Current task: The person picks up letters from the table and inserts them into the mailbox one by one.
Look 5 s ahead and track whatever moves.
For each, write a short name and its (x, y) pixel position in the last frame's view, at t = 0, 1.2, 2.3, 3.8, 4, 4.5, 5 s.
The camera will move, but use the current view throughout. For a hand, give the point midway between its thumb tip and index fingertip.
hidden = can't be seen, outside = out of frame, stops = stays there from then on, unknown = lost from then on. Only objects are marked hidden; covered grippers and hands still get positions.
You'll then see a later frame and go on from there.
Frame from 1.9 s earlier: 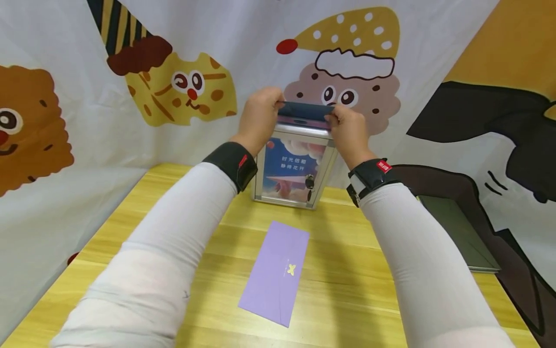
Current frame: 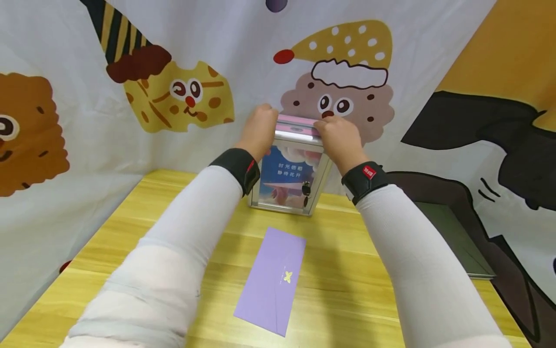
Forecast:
purple envelope with gold butterfly: (273, 278) (274, 278) (269, 274) (291, 229) (301, 202) (317, 130) (306, 110)
left hand: (273, 132) (263, 266) (259, 263) (269, 224) (271, 200) (282, 123) (277, 101)

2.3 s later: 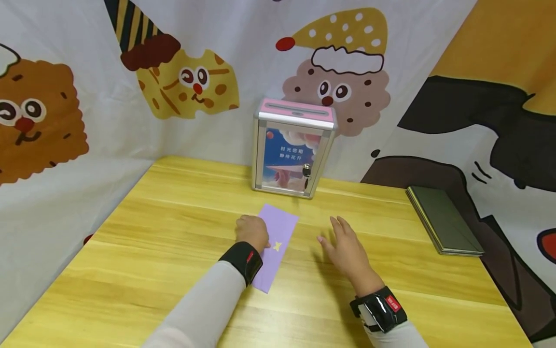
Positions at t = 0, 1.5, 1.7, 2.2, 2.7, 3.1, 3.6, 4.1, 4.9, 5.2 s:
purple envelope with gold butterfly: (272, 246) (291, 201) (300, 175) (313, 107) (305, 92) (306, 87) (302, 97) (301, 100) (302, 96) (304, 96)
left hand: (262, 239) (271, 199) (273, 176) (283, 104) (279, 84) (288, 78) (281, 92) (276, 100) (282, 98) (283, 93)
right hand: (329, 228) (312, 218) (324, 188) (340, 104) (334, 89) (331, 90) (326, 103) (326, 102) (329, 95) (331, 96)

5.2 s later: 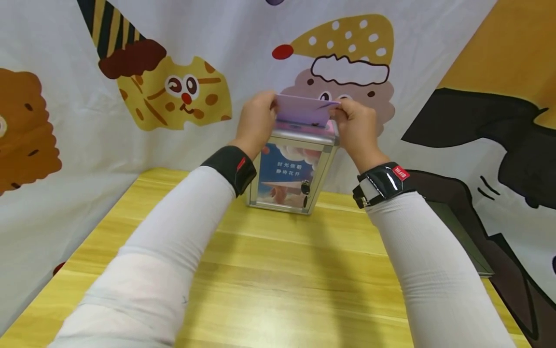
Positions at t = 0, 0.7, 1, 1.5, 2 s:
left hand: (281, 105) (279, 106) (276, 108) (278, 112) (273, 126)
right hand: (333, 109) (328, 120) (328, 120) (326, 113) (324, 119)

